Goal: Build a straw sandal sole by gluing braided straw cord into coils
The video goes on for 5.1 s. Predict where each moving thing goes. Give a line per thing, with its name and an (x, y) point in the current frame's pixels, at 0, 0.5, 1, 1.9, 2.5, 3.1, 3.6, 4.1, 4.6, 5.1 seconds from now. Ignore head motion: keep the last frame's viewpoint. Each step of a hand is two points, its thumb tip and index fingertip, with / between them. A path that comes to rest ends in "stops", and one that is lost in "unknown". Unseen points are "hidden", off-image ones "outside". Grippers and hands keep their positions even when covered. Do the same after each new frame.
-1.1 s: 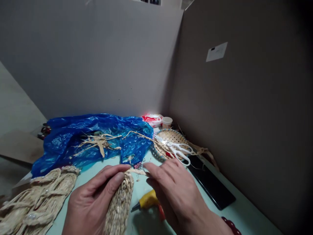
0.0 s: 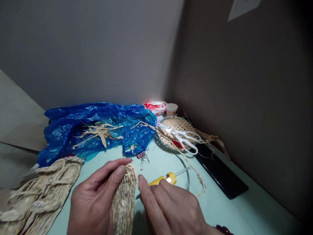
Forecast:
coiled straw sandal sole: (124, 201) (127, 203) (131, 214) outside outside outside outside (126, 216) (130, 213) (129, 209)
braided straw cord: (137, 181) (200, 184) (198, 185) (133, 219) (146, 210) (145, 216) (140, 212) (184, 184) (187, 181) (187, 181)
left hand: (125, 165)/(123, 159) (130, 163)/(124, 160) (133, 166)/(127, 162) (125, 217)/(124, 213) (131, 212)/(130, 214) (124, 204)/(126, 210) (124, 201)/(124, 209) (114, 196)/(114, 201) (118, 198)/(118, 197) (102, 192)/(113, 179)
right hand: (153, 194)/(140, 179) (153, 199)/(141, 176) (143, 200)/(133, 173) (141, 228)/(131, 225) (156, 200)/(148, 206) (154, 215)/(145, 219) (149, 207)/(142, 206) (145, 223)/(140, 212) (143, 211)/(138, 200) (141, 210)/(138, 196)

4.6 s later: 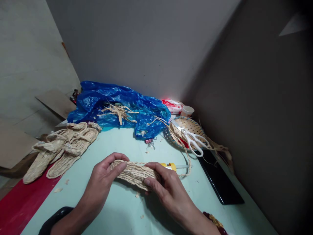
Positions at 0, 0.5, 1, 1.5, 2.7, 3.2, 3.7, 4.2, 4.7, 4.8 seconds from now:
coiled straw sandal sole: (134, 175) (135, 172) (140, 164) (135, 171) (124, 157) (126, 160) (121, 155) (120, 154) (127, 154) (128, 155)
braided straw cord: (188, 166) (188, 166) (188, 166) (188, 166) (162, 154) (169, 152) (158, 157) (153, 161) (137, 183) (132, 188)
left hand: (129, 160)/(127, 162) (120, 150)/(127, 147) (112, 145)/(114, 143) (116, 149)/(121, 153) (115, 153)/(112, 149) (114, 153)/(111, 151) (109, 148)/(106, 145) (113, 152)/(105, 147) (118, 153)/(117, 153) (119, 154)/(116, 154)
right hand: (145, 177)/(141, 169) (145, 175)/(143, 167) (151, 165)/(148, 161) (147, 175)/(145, 165) (174, 160)/(168, 163) (182, 158)/(176, 158) (169, 165)/(163, 168) (155, 166)/(151, 185) (136, 167)/(128, 174) (132, 168)/(121, 175)

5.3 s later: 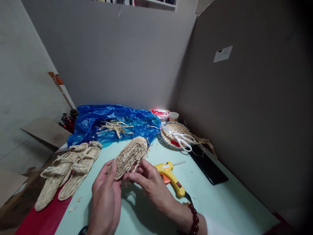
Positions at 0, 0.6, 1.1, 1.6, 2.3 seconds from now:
coiled straw sandal sole: (129, 157) (131, 161) (152, 183) (153, 206) (145, 205)
braided straw cord: (133, 172) (152, 149) (158, 131) (142, 159) (131, 166)
left hand: (122, 159)/(122, 158) (121, 159)/(119, 159) (135, 174)/(139, 170) (139, 177)/(139, 184) (141, 182)/(141, 193)
right hand: (126, 171)/(126, 170) (151, 156)/(152, 160) (181, 128)/(171, 127) (130, 137)/(128, 142) (120, 151)/(119, 147)

